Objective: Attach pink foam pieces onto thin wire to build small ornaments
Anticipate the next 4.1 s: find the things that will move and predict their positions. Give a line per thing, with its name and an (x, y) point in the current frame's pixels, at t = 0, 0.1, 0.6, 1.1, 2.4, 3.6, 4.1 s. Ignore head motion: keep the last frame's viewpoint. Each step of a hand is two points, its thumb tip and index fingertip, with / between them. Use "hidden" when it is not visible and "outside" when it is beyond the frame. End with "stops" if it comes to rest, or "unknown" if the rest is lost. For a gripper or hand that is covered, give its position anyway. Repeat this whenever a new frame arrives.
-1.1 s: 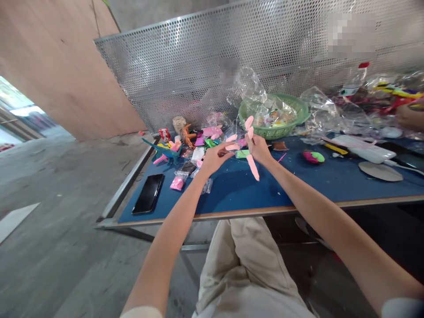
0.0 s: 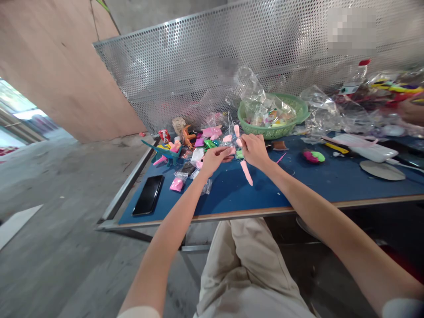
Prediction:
right hand: (241, 140)/(239, 145) (239, 141)/(238, 146) (240, 141)/(238, 146) (238, 142)/(238, 147) (240, 136)/(249, 147) (244, 133)/(250, 145) (244, 137)/(246, 147)

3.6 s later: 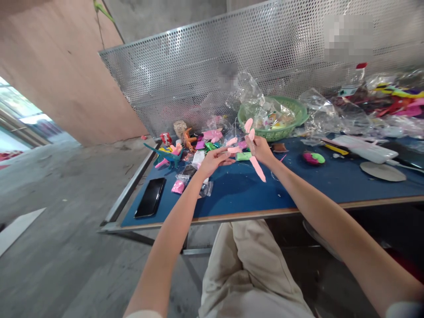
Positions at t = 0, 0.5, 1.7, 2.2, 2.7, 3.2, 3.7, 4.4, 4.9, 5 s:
wire ornament with pink foam pieces: (246, 150) (244, 151) (242, 152) (240, 153) (244, 151) (243, 150) (239, 155) stops
right hand: (244, 136)/(251, 147) (244, 139)/(246, 149) (243, 141)/(242, 146) (241, 142)/(241, 148) (246, 141)/(244, 145) (246, 141)/(243, 146) (240, 143)/(239, 149) (237, 144)/(238, 150) (241, 143)/(241, 149) (240, 143)/(241, 149)

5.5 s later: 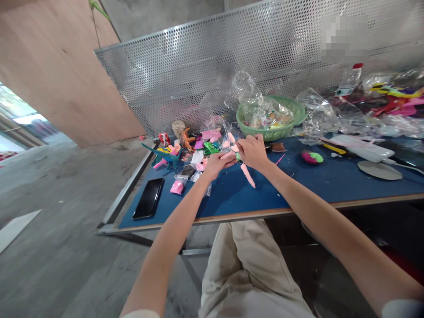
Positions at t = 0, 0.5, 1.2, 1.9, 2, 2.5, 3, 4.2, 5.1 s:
wire ornament with pink foam pieces: (237, 155) (238, 154) (242, 151) (234, 141) (228, 135) (220, 136) (220, 135) (243, 117) (237, 155)
left hand: (236, 155)/(235, 156) (230, 148)/(230, 155) (233, 156)/(234, 148) (228, 148)/(228, 145) (227, 146)/(227, 142) (223, 141)/(227, 141) (223, 141)/(225, 142) (225, 154)/(226, 149) (235, 150)/(230, 149)
right hand: (238, 144)/(238, 149) (239, 144)/(239, 149) (244, 141)/(243, 146) (240, 133)/(243, 143) (237, 128)/(242, 139) (225, 128)/(227, 132) (224, 132)/(226, 136) (253, 104)/(263, 114) (235, 147)/(241, 151)

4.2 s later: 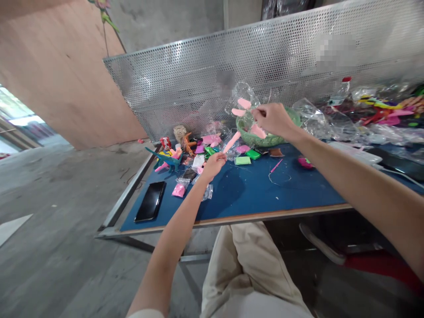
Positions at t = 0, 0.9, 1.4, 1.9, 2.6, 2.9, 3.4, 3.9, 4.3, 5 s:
wire ornament with pink foam pieces: (243, 124) (237, 160) (245, 152) (247, 164) (245, 166) (245, 164) (249, 168) (247, 170) (243, 172) (243, 172)
left hand: (226, 159)/(227, 154) (236, 154)/(231, 153) (211, 140)/(217, 144) (208, 160)/(208, 161) (224, 159)/(225, 162) (223, 157)/(224, 160) (231, 169)/(231, 170) (208, 162)/(208, 165) (206, 163)/(208, 164) (219, 148)/(218, 143)
right hand: (253, 112)/(262, 122) (236, 151)/(242, 155) (249, 138)/(244, 143) (252, 155)/(249, 163) (251, 147)/(249, 151) (243, 152)/(249, 167) (245, 162)/(250, 163) (243, 157)/(250, 160) (241, 178)/(232, 167) (220, 157)/(211, 145)

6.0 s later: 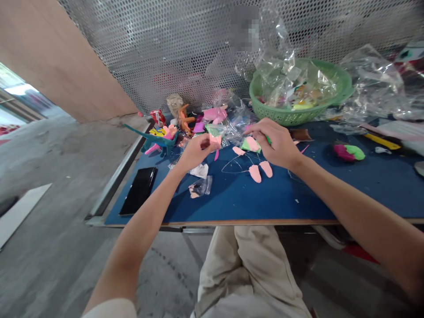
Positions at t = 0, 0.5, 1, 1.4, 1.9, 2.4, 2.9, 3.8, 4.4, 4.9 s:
small packet of pale pink foam clay: (215, 141) (228, 148) (229, 149) (230, 150) (229, 150) (229, 150) (227, 143) (223, 147) (220, 150) (287, 83)
left hand: (219, 146)/(215, 149) (231, 154)/(224, 156) (228, 155)/(223, 157) (227, 156)/(225, 155) (225, 155)/(224, 154) (225, 154)/(224, 152) (223, 145)/(215, 159) (216, 146)/(214, 145) (213, 144)/(211, 146) (201, 146)/(195, 136)
right hand: (255, 133)/(243, 136) (237, 148)/(242, 142) (236, 149)/(243, 139) (235, 151)/(242, 145) (236, 152)/(243, 144) (234, 154)/(246, 152) (238, 142)/(244, 145) (233, 152)/(234, 151) (230, 157)/(234, 159) (284, 106)/(277, 108)

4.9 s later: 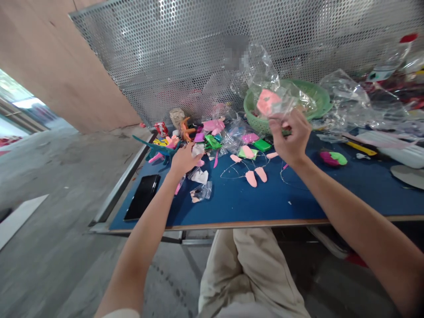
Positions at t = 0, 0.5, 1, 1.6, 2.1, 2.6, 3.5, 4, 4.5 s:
small packet of pale pink foam clay: (270, 102) (267, 107) (261, 113) (221, 152) (219, 157) (221, 150) (220, 147) (217, 147) (224, 153)
small packet of white foam clay: (198, 149) (172, 132) (209, 158) stops
left hand: (201, 154)/(196, 145) (173, 133)/(170, 131) (191, 146)/(189, 150) (214, 156)/(216, 153) (212, 153)/(212, 154) (211, 148)/(213, 144) (217, 150)/(210, 152) (218, 151)/(208, 150) (224, 155)/(215, 154)
right hand: (271, 120)/(266, 121) (270, 120)/(263, 122) (263, 124)/(261, 126) (233, 160)/(230, 160) (231, 164)/(228, 165) (231, 157)/(226, 157) (231, 162)/(218, 156) (232, 161)/(219, 155) (244, 144)/(237, 137)

